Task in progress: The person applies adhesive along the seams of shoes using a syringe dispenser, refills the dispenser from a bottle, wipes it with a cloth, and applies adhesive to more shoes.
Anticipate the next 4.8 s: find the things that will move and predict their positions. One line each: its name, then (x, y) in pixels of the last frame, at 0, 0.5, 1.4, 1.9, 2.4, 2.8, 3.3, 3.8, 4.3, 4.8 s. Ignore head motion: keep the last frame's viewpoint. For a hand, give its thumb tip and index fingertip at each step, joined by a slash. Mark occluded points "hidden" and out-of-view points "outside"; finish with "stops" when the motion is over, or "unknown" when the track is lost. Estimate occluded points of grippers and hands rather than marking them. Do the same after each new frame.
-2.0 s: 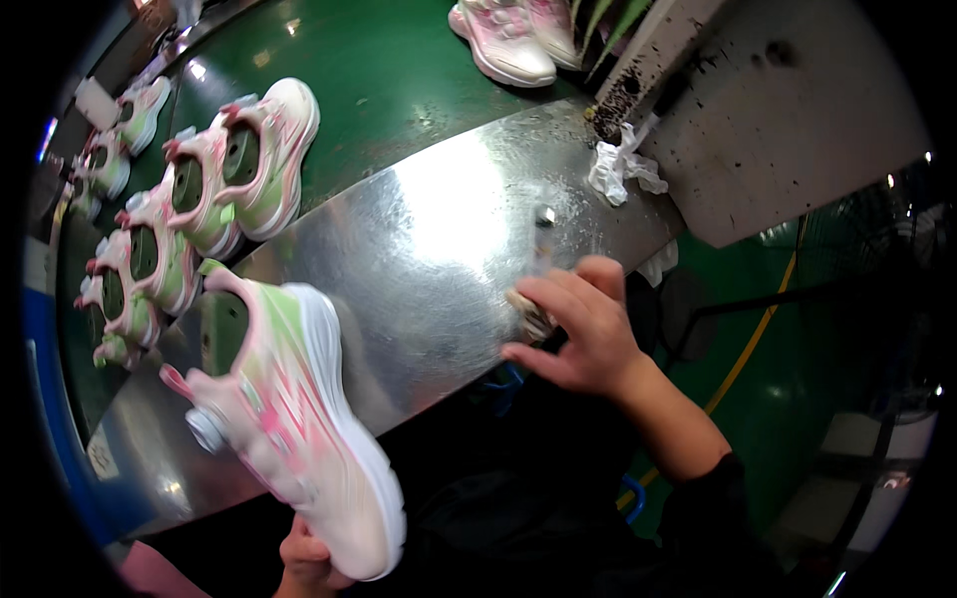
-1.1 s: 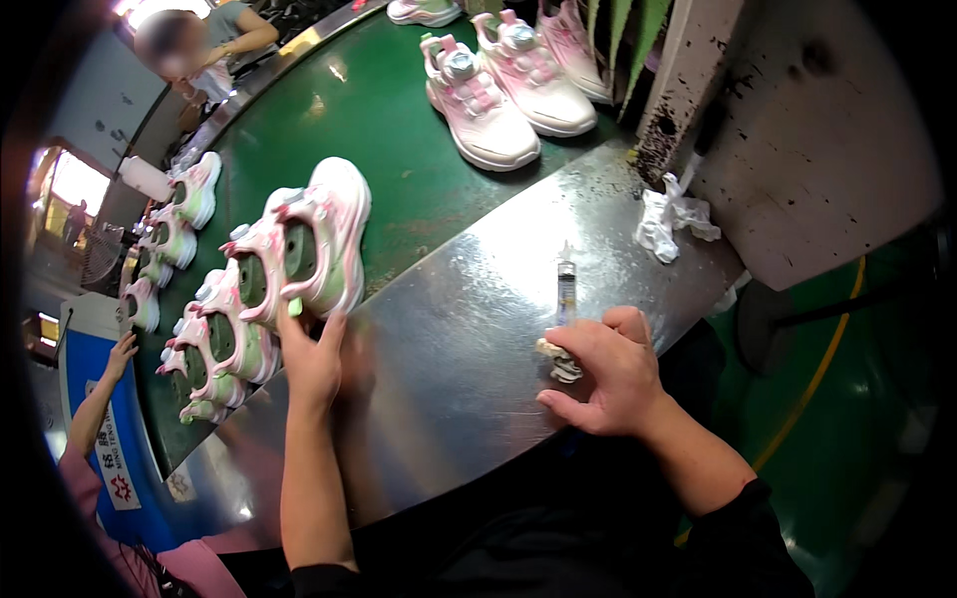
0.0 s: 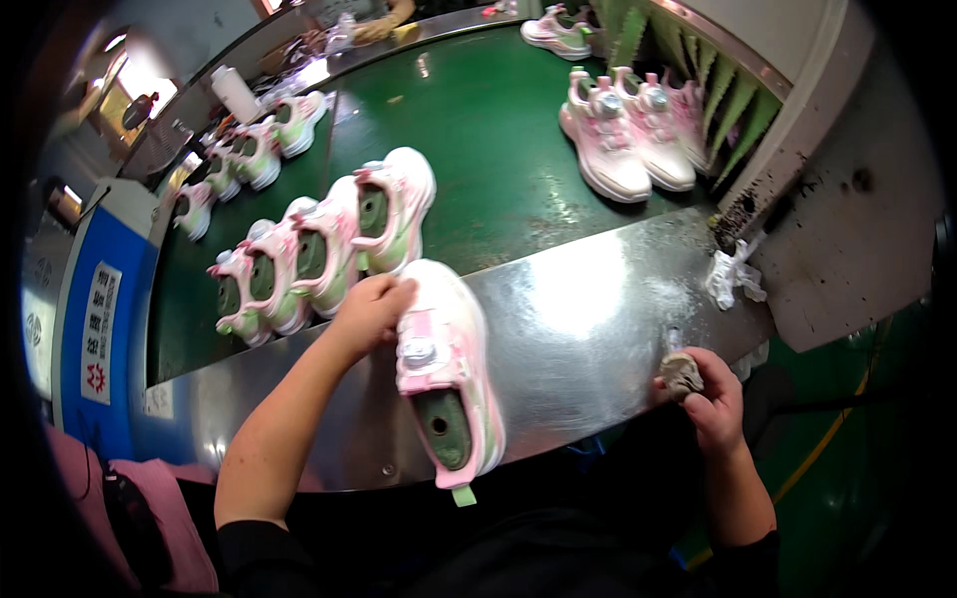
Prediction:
glue syringe with cloth-wrapped end: (676, 356) (620, 377) (470, 433) (510, 418) (550, 402) (562, 448) (582, 477) (573, 465) (542, 455) (535, 473)
pink and green sneaker: (446, 374) (420, 393) (391, 412) (390, 398) (432, 360) (426, 385) (420, 393) (408, 412) (388, 430) (437, 445)
left hand: (412, 284)/(409, 304) (375, 371)/(413, 300) (414, 456)/(412, 349) (391, 421)/(390, 316) (370, 342)/(438, 295) (333, 339)/(365, 315) (317, 315)/(346, 301) (315, 367)/(327, 346) (312, 473)/(289, 432) (386, 542)/(395, 491)
right hand: (687, 398)/(675, 352) (758, 506)/(663, 398) (661, 535)/(514, 475) (659, 507)/(550, 460) (645, 481)/(575, 431) (641, 518)/(584, 481) (655, 539)/(605, 505) (617, 532)/(592, 489) (569, 526)/(551, 482) (555, 554)/(539, 505)

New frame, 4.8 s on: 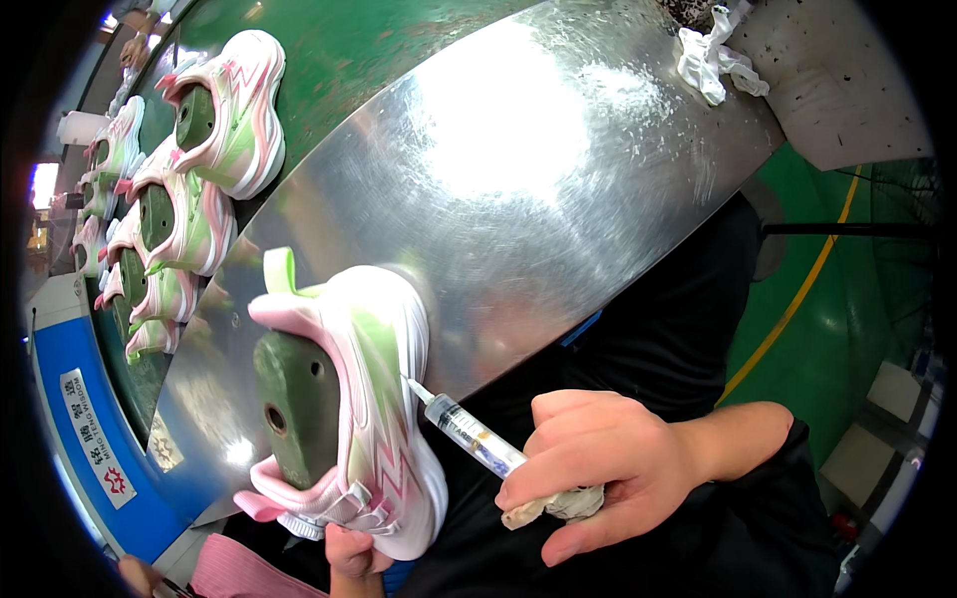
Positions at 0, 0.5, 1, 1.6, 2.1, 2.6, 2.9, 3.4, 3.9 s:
glue syringe with cloth-wrapped end: (481, 440) (573, 525) (701, 546) (667, 496) (653, 476) (640, 152) (605, 136) (594, 137) (607, 138)
pink and green sneaker: (351, 411) (362, 406) (420, 401) (431, 346) (410, 336) (348, 412) (364, 69) outside outside
pink and green sneaker: (229, 115) (229, 115) (229, 115) (229, 115) (229, 115) (229, 115) (229, 115) (238, 94) (245, 224)
left hand: (365, 536)/(357, 458) (452, 524)/(473, 430) (510, 448)/(531, 367) (541, 426)/(534, 305) (513, 416)/(557, 349) (384, 546)/(389, 453) (338, 167)/(360, 135) (247, 193)/(204, 165) (242, 349)/(180, 275)
right hand: (547, 558)/(498, 499) outside/(593, 587) outside (627, 559)/(635, 554) (628, 525)/(633, 532) (618, 273)/(631, 201) (586, 254)/(593, 172) (587, 257)/(587, 177) (592, 252)/(596, 180)

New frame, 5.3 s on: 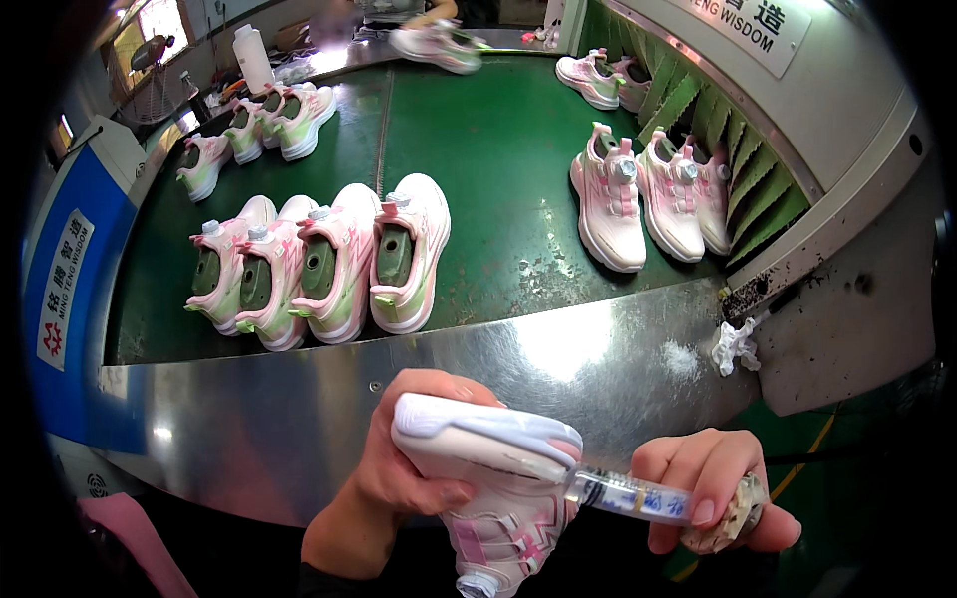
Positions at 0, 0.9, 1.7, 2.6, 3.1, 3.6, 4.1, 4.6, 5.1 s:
glue syringe with cloth-wrapped end: (637, 499) (622, 488) (608, 499) (605, 518) (576, 500) (571, 518) (632, 575) (686, 578) (655, 568)
pink and green sneaker: (490, 478) (481, 472) (463, 439) (433, 459) (412, 473) (435, 497) (517, 496) (542, 494) (545, 472)
left hand: (473, 499)/(459, 386) (469, 499)/(458, 383) (375, 369)/(421, 342) (364, 394)/(367, 363) (324, 493)/(288, 449) (379, 593)/(371, 536) (525, 582)/(545, 525) (592, 547)/(601, 486) (599, 518)/(600, 453)
right hand: (802, 530)/(697, 523) (766, 538)/(668, 521) (686, 545)/(632, 524) (659, 563)/(629, 537) (611, 561)/(591, 527) (597, 586)/(583, 546) outside outside outside/(640, 595)

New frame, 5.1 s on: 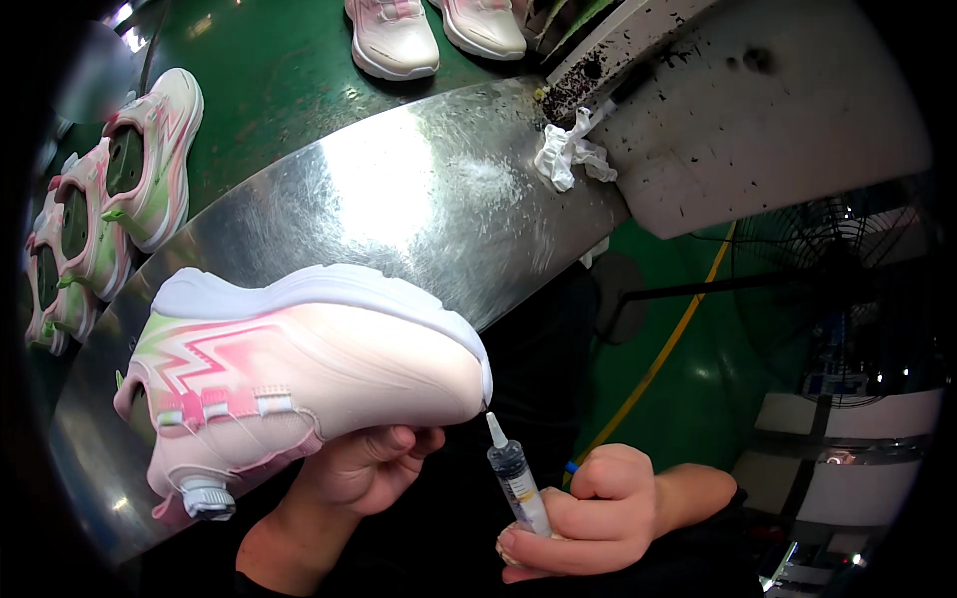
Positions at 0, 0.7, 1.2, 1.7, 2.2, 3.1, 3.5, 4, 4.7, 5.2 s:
glue syringe with cloth-wrapped end: (520, 490) (513, 488) (497, 301) (517, 247) (527, 254) (518, 267) (404, 304) (217, 384) (234, 378) (343, 328)
pink and green sneaker: (304, 377) (274, 359) (222, 401) (347, 27) stops
pink and green sneaker: (153, 160) (153, 160) (153, 160) (153, 160) (163, 143) (263, 307) (219, 342) (216, 385) (198, 381) (183, 325)
left hand: (395, 431)/(390, 328) (376, 429)/(401, 373) (266, 542)/(258, 436) (172, 253)/(149, 213) (144, 199)/(117, 144) (216, 187)/(212, 175) (170, 342)/(168, 217) (223, 414)/(145, 271) (197, 414)/(137, 264) (114, 323)/(198, 223)
right hand: (503, 552)/(506, 540) (500, 540)/(504, 535) (496, 420)/(496, 344) (532, 293)/(535, 283) (546, 297)/(548, 292) (566, 357)/(537, 294) (725, 438)/(505, 342) (819, 572)/(298, 495) outside/(315, 484) (527, 459)/(392, 389)

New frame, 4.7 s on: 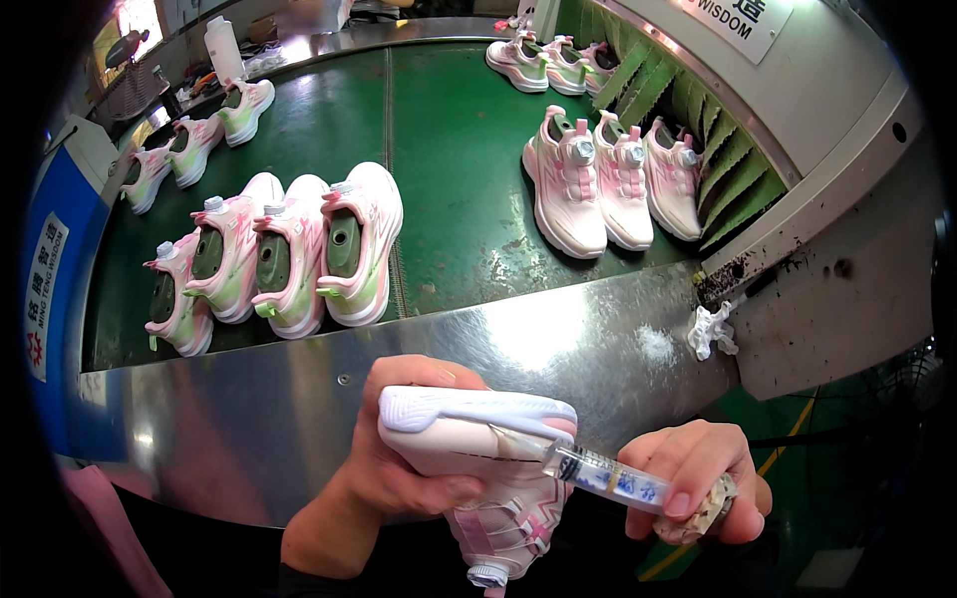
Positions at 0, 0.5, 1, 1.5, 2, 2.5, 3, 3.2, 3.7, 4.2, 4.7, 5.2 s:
glue syringe with cloth-wrapped end: (618, 481) (605, 456) (591, 496) (596, 502) (585, 489) (555, 482) (557, 501) (556, 523) (643, 576) (676, 560) (644, 552) (637, 551)
pink and green sneaker: (481, 471) (471, 430) (431, 431) (409, 421) (388, 438) (345, 453) (419, 477) (431, 477) (500, 482) (531, 479) (536, 451) (530, 444)
left hand: (483, 494)/(445, 375) (437, 421)/(478, 349) (352, 365)/(410, 311) (313, 320)/(354, 296) (300, 359)/(342, 353) (275, 501)/(254, 453) (389, 582)/(383, 523) (417, 590)/(428, 535) (534, 561)/(541, 497) (581, 531)/(587, 459) (579, 504)/(596, 471) (590, 499)/(608, 463)
right hand: (769, 525)/(669, 517) (694, 526)/(635, 491) (671, 544)/(620, 519) (656, 551)/(623, 525) (630, 542)/(606, 512) (582, 546)/(566, 511) (582, 565)/(571, 532) (589, 591)/(571, 554) outside outside/(682, 595) (618, 589)/(630, 579) (622, 585)/(632, 573)

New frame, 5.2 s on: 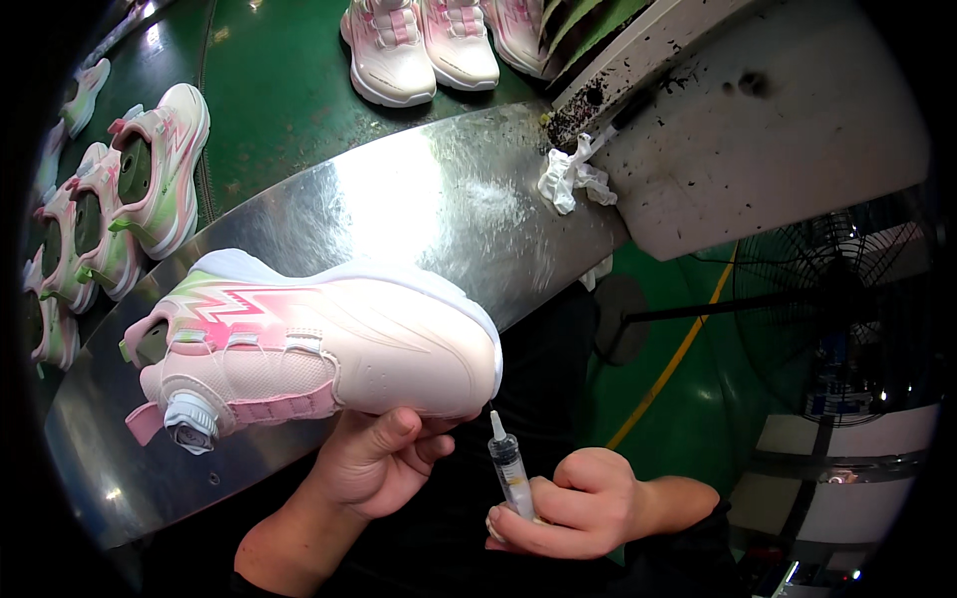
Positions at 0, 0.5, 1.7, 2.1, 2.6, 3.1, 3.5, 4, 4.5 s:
glue syringe with cloth-wrapped end: (511, 478) (501, 292) (463, 223) (477, 240) (502, 281) (379, 359) (214, 458) (166, 428) (223, 395)
pink and green sneaker: (311, 347) (240, 418) (340, 52) stops
pink and green sneaker: (160, 169) (160, 169) (170, 165) (217, 313) (229, 309) (258, 377) (249, 407) (245, 419) (227, 404)
left hand: (404, 414)/(430, 360) (292, 551)/(308, 463) (162, 203)/(137, 158) (217, 441)/(150, 349) (177, 205)/(182, 199) (176, 370)/(178, 253) (207, 437)/(149, 276) (199, 449)/(143, 285) (175, 426)/(137, 260)
right hand: (506, 525)/(508, 513) (479, 378)/(485, 331) (437, 300)/(446, 249) (454, 318)/(464, 265) (493, 336)/(498, 281) (732, 544)/(492, 417) unknown

